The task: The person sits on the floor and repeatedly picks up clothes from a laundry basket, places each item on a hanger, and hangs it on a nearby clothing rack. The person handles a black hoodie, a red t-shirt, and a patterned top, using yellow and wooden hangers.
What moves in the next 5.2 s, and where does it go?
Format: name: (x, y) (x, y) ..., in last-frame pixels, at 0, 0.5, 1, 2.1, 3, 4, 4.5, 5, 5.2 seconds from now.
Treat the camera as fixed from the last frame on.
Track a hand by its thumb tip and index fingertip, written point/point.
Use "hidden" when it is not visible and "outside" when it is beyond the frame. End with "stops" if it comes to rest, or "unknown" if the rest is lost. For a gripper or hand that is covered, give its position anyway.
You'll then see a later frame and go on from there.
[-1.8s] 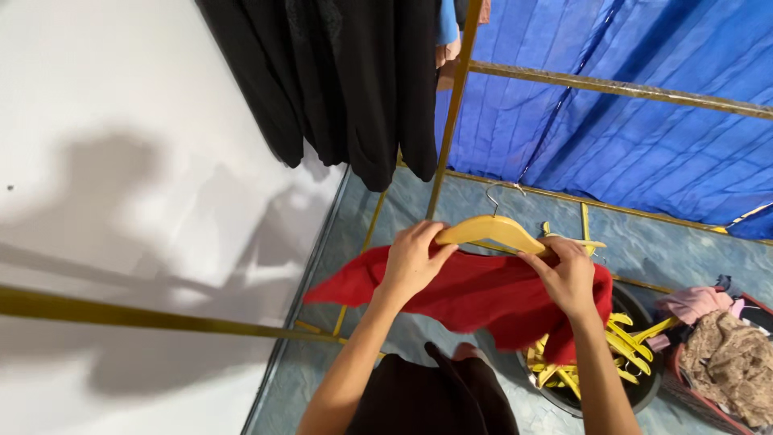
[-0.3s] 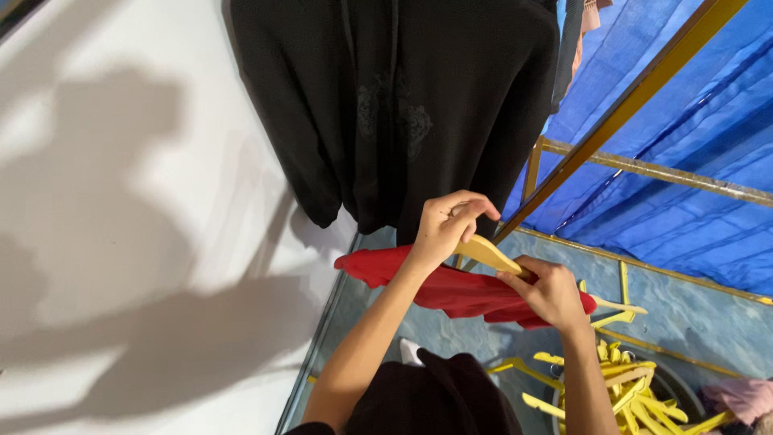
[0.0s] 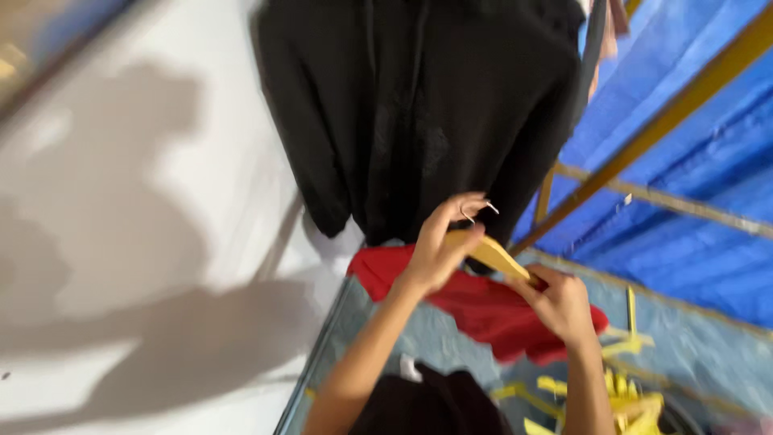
red t-shirt: (483, 308) (421, 236) (383, 158) (383, 146) (386, 159) (414, 162) stops
wooden hanger: (483, 247) (400, 126) outside outside outside outside hidden hidden hidden
left hand: (483, 230)/(480, 197) (357, 154)/(347, 125) (283, 14)/outside (308, 16)/outside (348, 57)/(288, 6) (410, 175)/(382, 127) (465, 361)/(465, 342) outside outside
right hand: (511, 279)/(523, 270) (447, 165)/(452, 153) (370, 19)/(381, 10) (380, 24)/(389, 6) (388, 42)/(403, 21) (428, 190)/(428, 149) (479, 377)/(489, 350) outside outside

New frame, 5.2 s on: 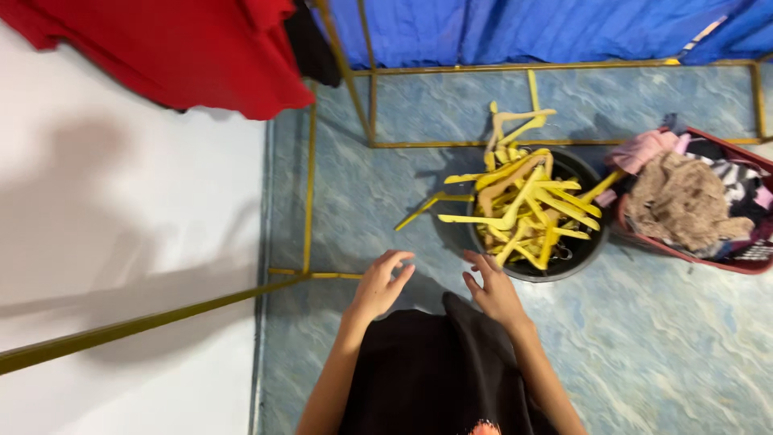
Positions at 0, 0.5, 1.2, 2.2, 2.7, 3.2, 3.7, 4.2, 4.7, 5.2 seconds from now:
beige floral patterned top: (680, 203) (680, 203) (680, 203) (634, 210) (614, 237) (606, 252) (603, 256) (600, 256) (599, 255) (586, 251)
left hand: (413, 267)/(411, 255) (569, 267)/(563, 252) (670, 246)/(658, 243) (585, 229)/(580, 218) (607, 281)/(601, 282) (588, 238)/(589, 236) (586, 238)/(588, 225) (578, 237)/(581, 236) (601, 252)/(594, 237) (565, 228)/(560, 221)
right hand: (466, 280)/(466, 256) (590, 270)/(590, 244) (718, 264)/(712, 242) (606, 236)/(602, 240) (629, 219)/(629, 215) (606, 245)/(607, 226) (618, 262)/(604, 251) (611, 257)/(604, 235) (607, 239)/(602, 237) (628, 237)/(619, 230)

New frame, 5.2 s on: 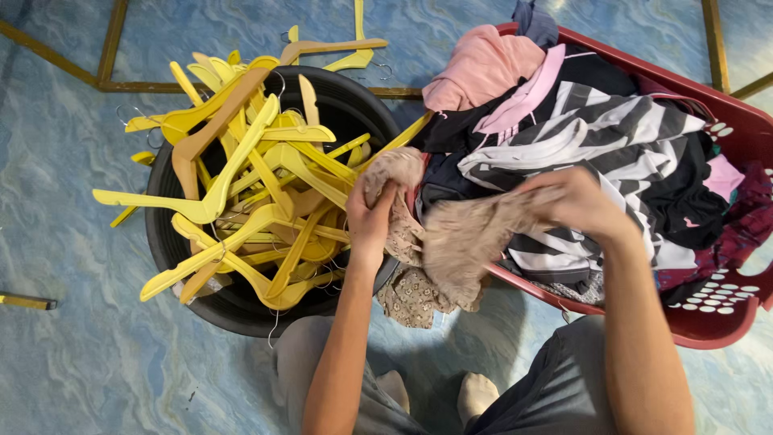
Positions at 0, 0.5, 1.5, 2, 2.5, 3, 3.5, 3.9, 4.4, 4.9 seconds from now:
beige floral patterned top: (444, 242) (481, 249) (487, 214) (513, 210) (505, 244) (511, 237) (498, 244) (485, 245) (475, 262) (471, 231)
left hand: (391, 186)/(386, 171) (394, 181)/(381, 156) (446, 204)/(430, 207) (449, 240)/(433, 224) (456, 251)/(465, 228) (463, 245)/(455, 238) (434, 241)/(437, 216) (420, 215)/(405, 210) (433, 226)/(418, 214) (340, 209)/(342, 202)
right hand: (533, 211)/(516, 194) (535, 185)/(543, 148) (513, 217)/(523, 162) (643, 143)/(629, 136) (520, 233)/(516, 226) (550, 204)/(566, 199) (537, 195)/(527, 183) (533, 200)/(520, 175) (475, 188)/(460, 170) (357, 198)/(351, 194)

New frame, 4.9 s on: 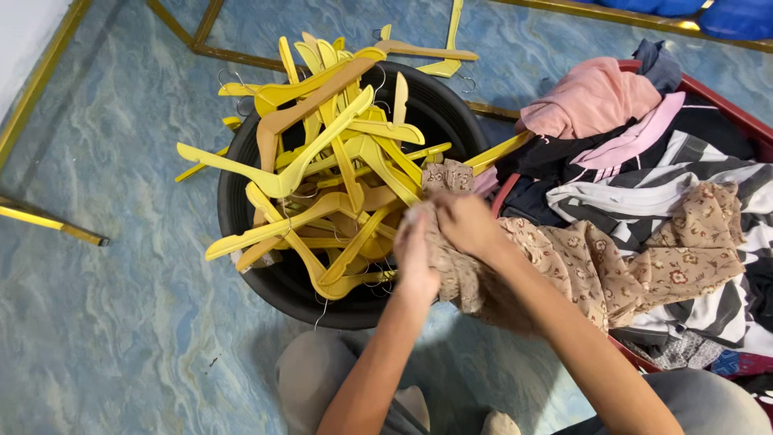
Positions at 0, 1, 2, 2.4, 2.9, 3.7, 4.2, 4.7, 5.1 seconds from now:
beige floral patterned top: (550, 268) (477, 250) (473, 243) (469, 242) (473, 240) (456, 237) (507, 211) (598, 253) (586, 254)
pale yellow plastic hanger: (281, 185) (282, 179) (293, 177) (287, 167) (288, 148) outside (576, 135) (679, 76) (665, 130)
left hand: (420, 216)/(422, 210) (334, 207)/(343, 200) (343, 198)/(353, 192) (344, 199)/(354, 194) (341, 205)/(349, 197) (386, 163)/(430, 160) (421, 122)/(461, 106) (619, 252)/(597, 184) (585, 189)/(582, 181)
right hand: (442, 209)/(435, 204) (323, 172)/(298, 154) (329, 153)/(303, 142) (325, 140)/(296, 128) (334, 131)/(310, 113) (516, 50)/(512, 39) (573, 181)/(572, 166) (641, 145)/(622, 138) (631, 190)/(631, 156)

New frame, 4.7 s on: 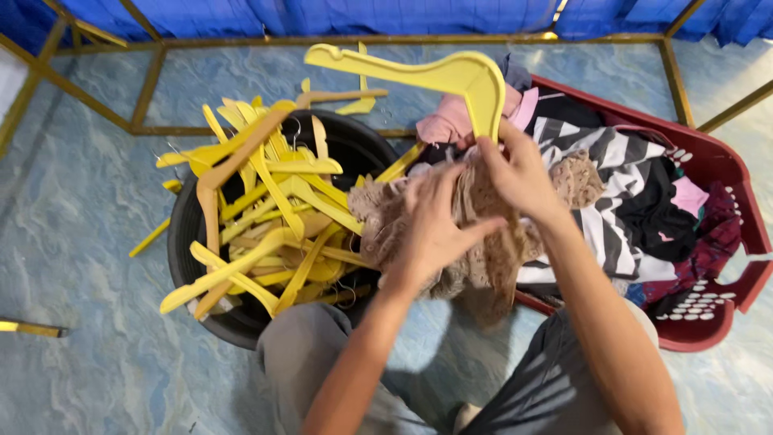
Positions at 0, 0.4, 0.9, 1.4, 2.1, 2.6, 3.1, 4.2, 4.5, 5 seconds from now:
beige floral patterned top: (473, 230) (470, 232) (439, 239) (448, 227) (466, 225) (509, 256) (490, 246) (488, 233) (487, 232) (487, 221)
pale yellow plastic hanger: (473, 77) (488, 120) (451, 209) (330, 158) (363, 153) (497, 172) (440, 186) hidden hidden (440, 179)
left hand: (490, 224)/(457, 172) (455, 178)/(450, 172) (395, 156)/(393, 143) (356, 158)/(364, 155) (385, 172)/(389, 164) (448, 219)/(463, 240) (398, 199)/(406, 170) (417, 179)/(411, 190) (420, 177)/(414, 185) (406, 175)/(392, 152)
right hand: (478, 134)/(466, 131) (489, 171)/(484, 143) (458, 252)/(465, 238) (501, 215)/(493, 185) (514, 186)/(501, 169) (507, 209)/(490, 152) (497, 228)/(486, 204) (528, 187)/(548, 138) (557, 161)/(558, 147) (589, 153)/(585, 138)

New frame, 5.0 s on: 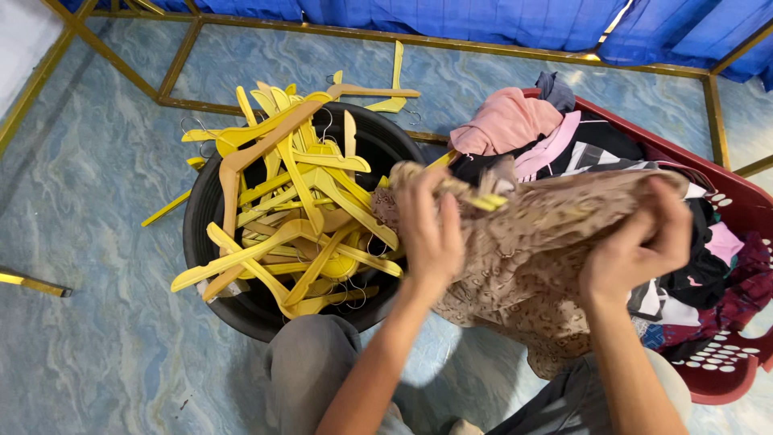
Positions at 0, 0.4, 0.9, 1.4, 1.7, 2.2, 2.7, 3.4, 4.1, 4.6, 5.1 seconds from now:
beige floral patterned top: (531, 251) (534, 234) outside hidden hidden hidden hidden hidden hidden hidden hidden
pale yellow plastic hanger: (486, 201) (499, 162) outside hidden hidden hidden hidden hidden hidden hidden hidden
left hand: (453, 193)/(441, 167) (450, 152)/(450, 143) outside unknown
right hand: (651, 195)/(649, 179) (673, 188)/(679, 170) outside unknown

